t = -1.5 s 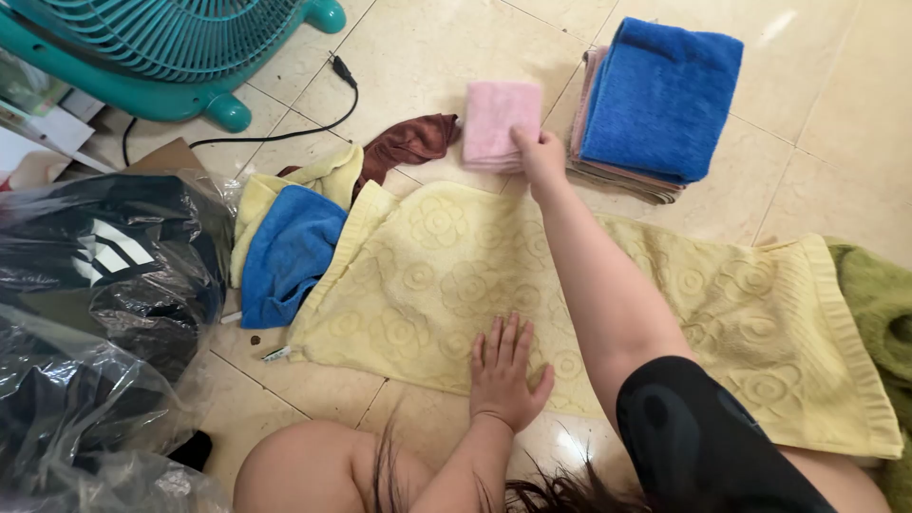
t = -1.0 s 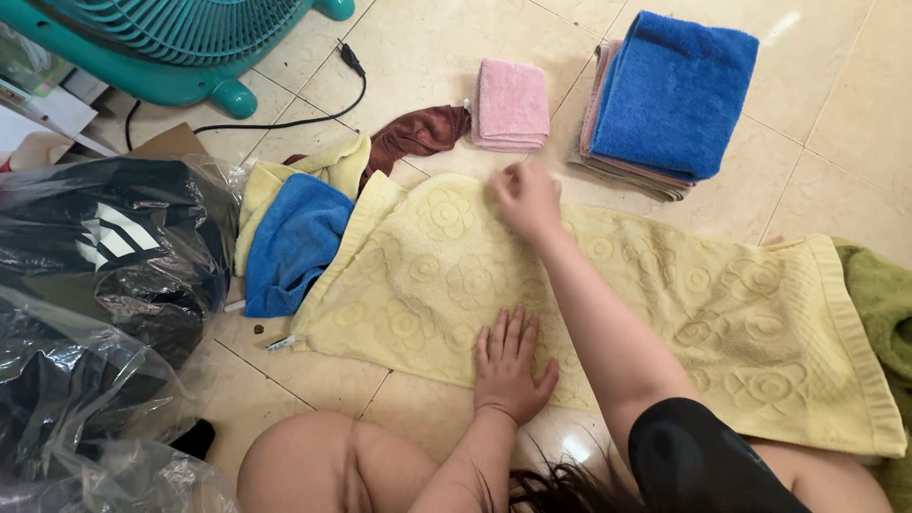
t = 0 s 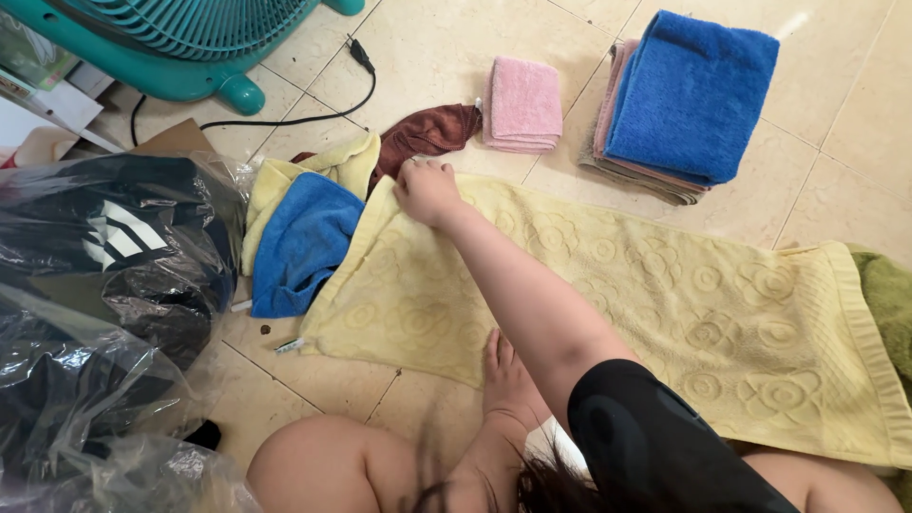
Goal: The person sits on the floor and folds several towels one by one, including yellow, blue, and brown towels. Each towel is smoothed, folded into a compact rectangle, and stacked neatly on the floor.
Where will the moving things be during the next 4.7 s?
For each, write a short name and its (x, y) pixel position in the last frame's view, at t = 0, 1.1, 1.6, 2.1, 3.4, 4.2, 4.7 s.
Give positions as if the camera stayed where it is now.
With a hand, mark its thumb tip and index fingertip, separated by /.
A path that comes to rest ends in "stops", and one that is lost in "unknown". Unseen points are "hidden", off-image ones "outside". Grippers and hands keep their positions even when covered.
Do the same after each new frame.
large yellow embossed towel: (598, 299) (576, 302) (576, 302) (575, 306) (568, 299) (568, 300) (580, 316)
left hand: (562, 370)/(541, 329) (559, 369)/(541, 322) (559, 368)/(543, 321) (559, 368)/(543, 321) (520, 313)/(504, 294) (386, 171)/(377, 172) (546, 232)/(540, 235)
right hand: (394, 187)/(403, 180) (635, 236)/(659, 210) (736, 257)/(781, 241) (803, 287)/(814, 293) (800, 266)/(797, 269) (824, 224)/(804, 231) (656, 248)/(659, 235)

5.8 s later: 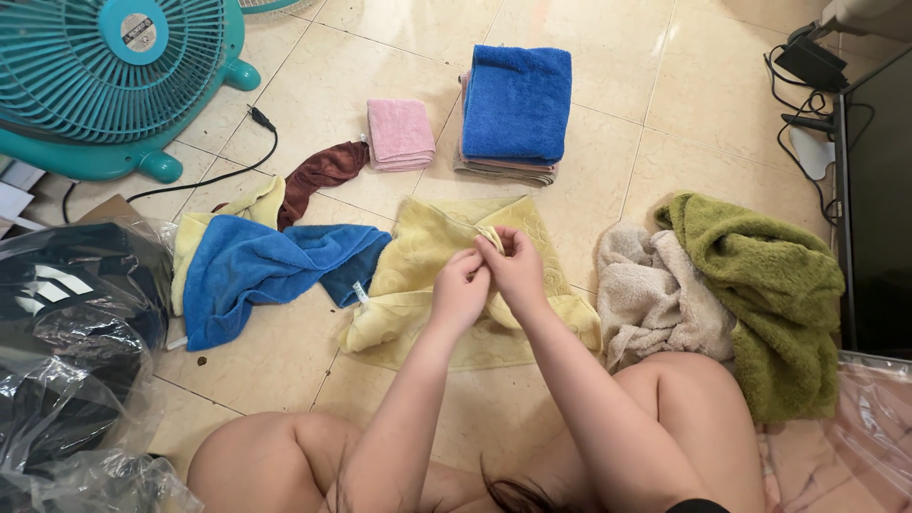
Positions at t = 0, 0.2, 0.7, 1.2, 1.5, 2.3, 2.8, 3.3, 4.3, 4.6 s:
large yellow embossed towel: (463, 285) (475, 285) (479, 289) (493, 289) (492, 230) (472, 164) (472, 236) (492, 145) (487, 274) (484, 282)
left hand: (485, 260)/(489, 250) (464, 246)/(471, 239) (459, 257)/(435, 214) (420, 215)/(417, 211) (357, 168)/(372, 168) (319, 127)/(333, 130) (343, 219)/(349, 231) (317, 58)/(324, 51) (367, 344)/(360, 324) (368, 357)/(368, 338)
right hand: (485, 238)/(491, 235) (495, 241)/(495, 240) (484, 295)/(471, 289) (588, 249)/(576, 244) (647, 179)/(640, 174) (613, 153)/(610, 153) (600, 237)/(599, 235) (673, 56)/(668, 52) (618, 335)/(612, 326) (607, 360)/(599, 345)

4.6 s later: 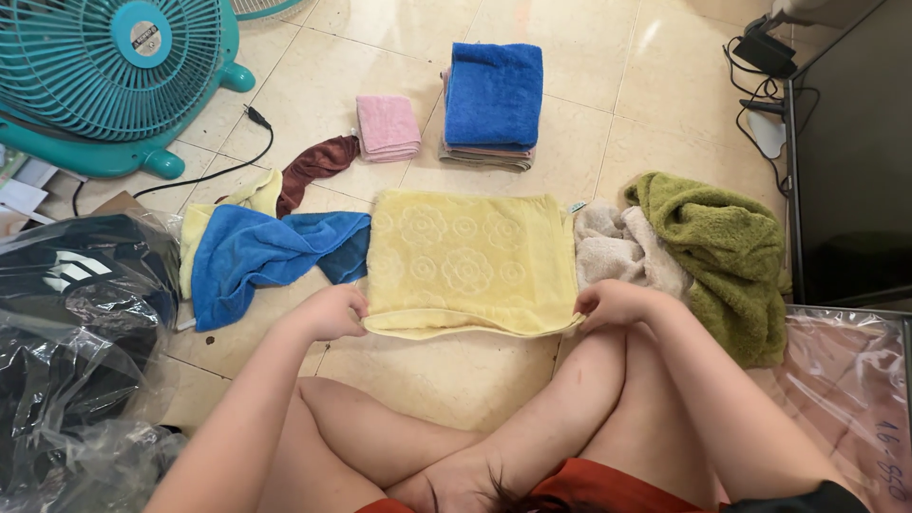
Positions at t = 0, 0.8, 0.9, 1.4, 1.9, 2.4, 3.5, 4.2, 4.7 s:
large yellow embossed towel: (470, 264) (473, 235) (475, 233) (474, 229) (472, 230) (472, 230) (489, 212) (455, 207) (447, 217)
left hand: (363, 336)/(363, 319) (373, 214)/(378, 204) (376, 202)/(381, 193) (394, 202)/(384, 188) (447, 224)/(431, 194) (386, 216)/(360, 195) (396, 251)/(364, 234) stops
right hand: (586, 330)/(578, 318) (574, 205)/(576, 205) (571, 198)/(574, 198) (560, 188)/(569, 180) (490, 217)/(509, 192) (547, 218)/(581, 196) (554, 185)/(565, 175) (408, 213)/(414, 193) (397, 232)/(406, 213)

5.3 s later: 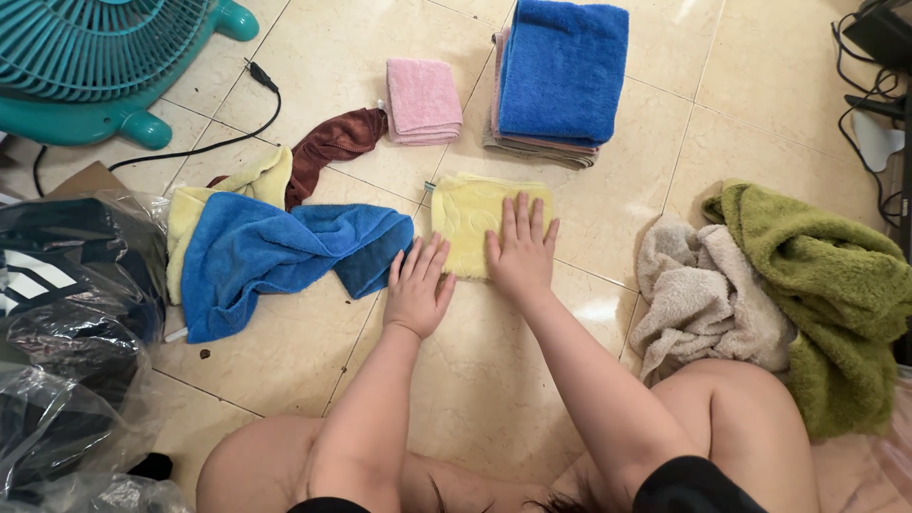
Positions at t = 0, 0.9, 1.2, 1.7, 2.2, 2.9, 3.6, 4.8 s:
large yellow embossed towel: (490, 228) (491, 237) (500, 241) (502, 246) (500, 244) (500, 244) (513, 251) (572, 86)
left hand: (453, 277)/(446, 240) (448, 273)/(431, 235) (447, 271)/(430, 235) (448, 262)/(435, 246) (495, 264)/(465, 231) (487, 258)/(458, 227) (478, 214)/(474, 216) (498, 267)/(472, 233)
right hand: (491, 234)/(511, 198) (528, 235)/(528, 240) (533, 241)/(525, 243) (534, 272)/(507, 271) (488, 245)/(488, 213) (544, 208)/(565, 198) (542, 240)/(530, 239) (623, 65)/(615, 56)

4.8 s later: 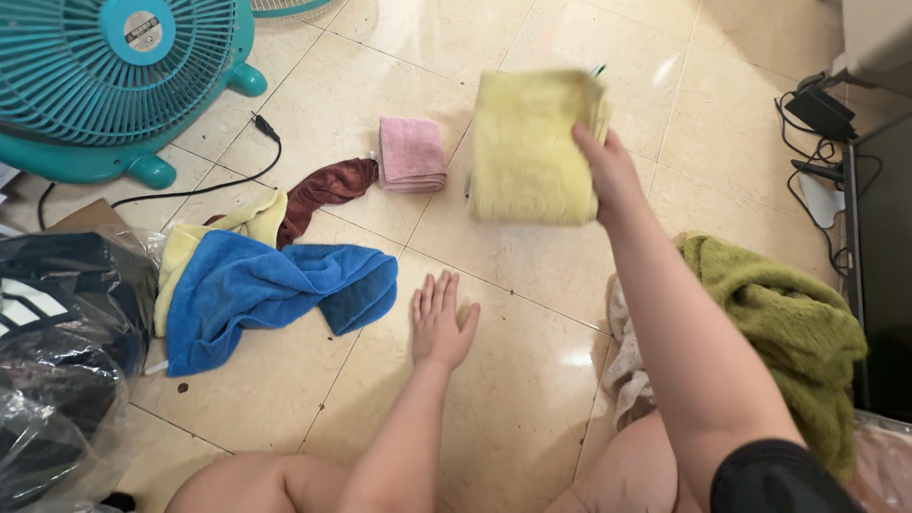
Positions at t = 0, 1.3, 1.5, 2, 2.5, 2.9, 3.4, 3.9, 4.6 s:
large yellow embossed towel: (537, 147) (542, 124) stops
left hand: (475, 308)/(452, 275) (482, 306)/(453, 270) (483, 306)/(452, 270) (480, 306)/(452, 271) (468, 304)/(453, 276) (400, 262)/(394, 250) (303, 272)/(266, 274) (291, 285)/(273, 278) (319, 224)/(295, 213)
right hand: (580, 131)/(576, 122) (514, 126)/(534, 95) (515, 126)/(535, 95) (500, 203)/(513, 172) (481, 279)/(485, 258) stops

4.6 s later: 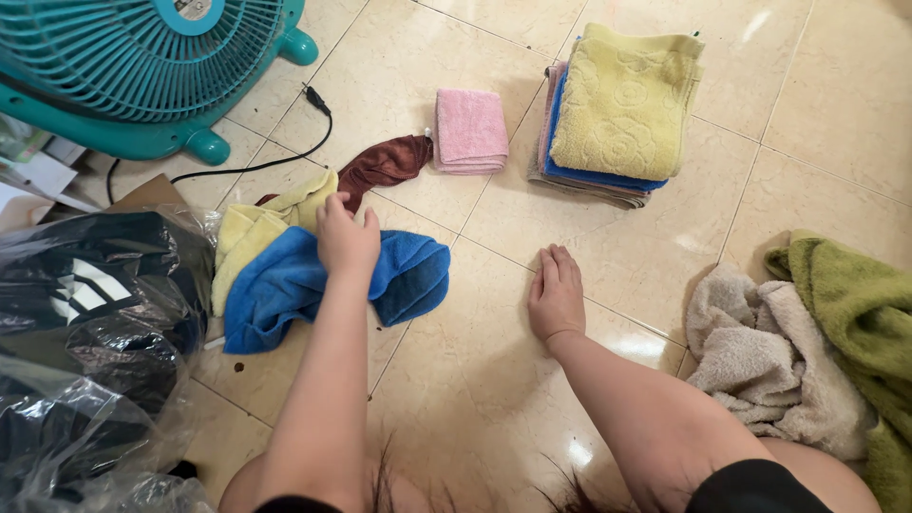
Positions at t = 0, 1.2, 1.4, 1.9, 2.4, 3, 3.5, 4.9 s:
blue towel with dark stain: (314, 282) (405, 286) (436, 297) (507, 296) (621, 286) (554, 417) (541, 334) (526, 306)
left hand: (371, 211)/(346, 198) (450, 278)/(425, 247) (505, 282)/(488, 254) (527, 307)/(508, 263) (495, 277)/(488, 261) (632, 312)/(612, 283) (549, 253)/(540, 222) (600, 467)/(591, 447)
right hand: (540, 272)/(544, 252) (524, 270)/(531, 252) (505, 284)/(502, 257) (558, 267)/(539, 254) (794, 143)/(761, 142) (554, 347)/(549, 250) (646, 301)/(604, 261) (689, 346)/(662, 341)

